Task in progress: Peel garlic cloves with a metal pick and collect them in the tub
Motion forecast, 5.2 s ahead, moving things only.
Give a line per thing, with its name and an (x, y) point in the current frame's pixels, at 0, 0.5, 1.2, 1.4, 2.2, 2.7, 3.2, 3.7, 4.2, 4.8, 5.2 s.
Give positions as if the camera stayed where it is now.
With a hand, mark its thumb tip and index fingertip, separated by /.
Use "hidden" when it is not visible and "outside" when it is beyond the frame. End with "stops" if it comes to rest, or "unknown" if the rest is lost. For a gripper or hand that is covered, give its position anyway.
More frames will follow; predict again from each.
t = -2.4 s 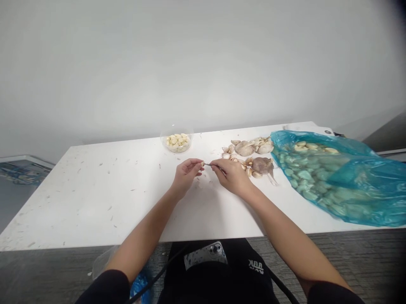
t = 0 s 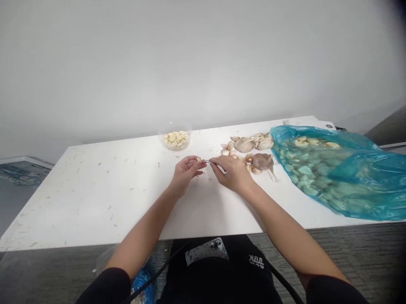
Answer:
thin metal pick: (211, 162) (209, 163) (201, 161) (202, 159) (202, 160) stops

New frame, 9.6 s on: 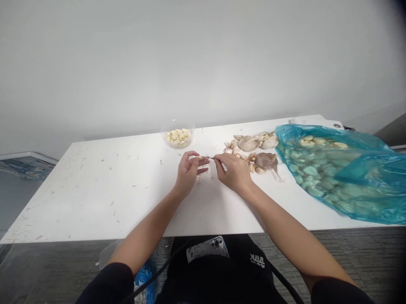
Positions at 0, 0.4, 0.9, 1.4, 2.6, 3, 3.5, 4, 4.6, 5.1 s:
thin metal pick: (214, 159) (211, 158) (210, 159) (212, 158) (210, 159) (211, 158) (209, 161) (206, 168) (205, 166) (205, 164)
left hand: (200, 157)/(198, 157) (202, 158)/(199, 158) (203, 161)/(202, 159) (203, 161)/(202, 159) (203, 162)/(202, 160) (201, 160)/(201, 158) (192, 153)/(190, 154) (173, 132)/(170, 133) (202, 164)/(204, 156) (201, 166)/(202, 165)
right hand: (217, 160)/(214, 161) (215, 162)/(210, 158) (215, 160)/(211, 157) (218, 160)/(214, 158) (218, 161)/(213, 159) (218, 160)/(214, 158) (214, 162)/(213, 161) (210, 168)/(213, 168) (207, 164)/(210, 165) (208, 163)/(209, 163)

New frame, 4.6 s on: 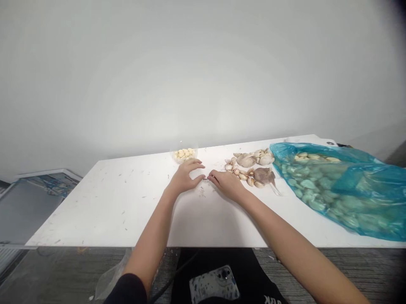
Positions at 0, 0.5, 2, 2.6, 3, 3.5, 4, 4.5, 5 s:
thin metal pick: (208, 178) (208, 177) (210, 175) (212, 173) (211, 173) (208, 176) (208, 175) (210, 174) (242, 159)
left hand: (204, 175)/(206, 168) (204, 178)/(204, 177) (204, 176)/(204, 179) (205, 178)/(201, 181) (198, 174)/(200, 175) (202, 174)/(208, 174) (204, 174)/(206, 178) (202, 172)/(203, 176) (196, 177)/(201, 175)
right hand: (209, 177)/(212, 178) (210, 175)/(212, 176) (212, 173)/(214, 175) (212, 174)/(216, 176) (213, 173)/(215, 176) (209, 177)/(212, 178) (210, 176)/(212, 178) (211, 174)/(214, 176) (242, 161)/(245, 162)

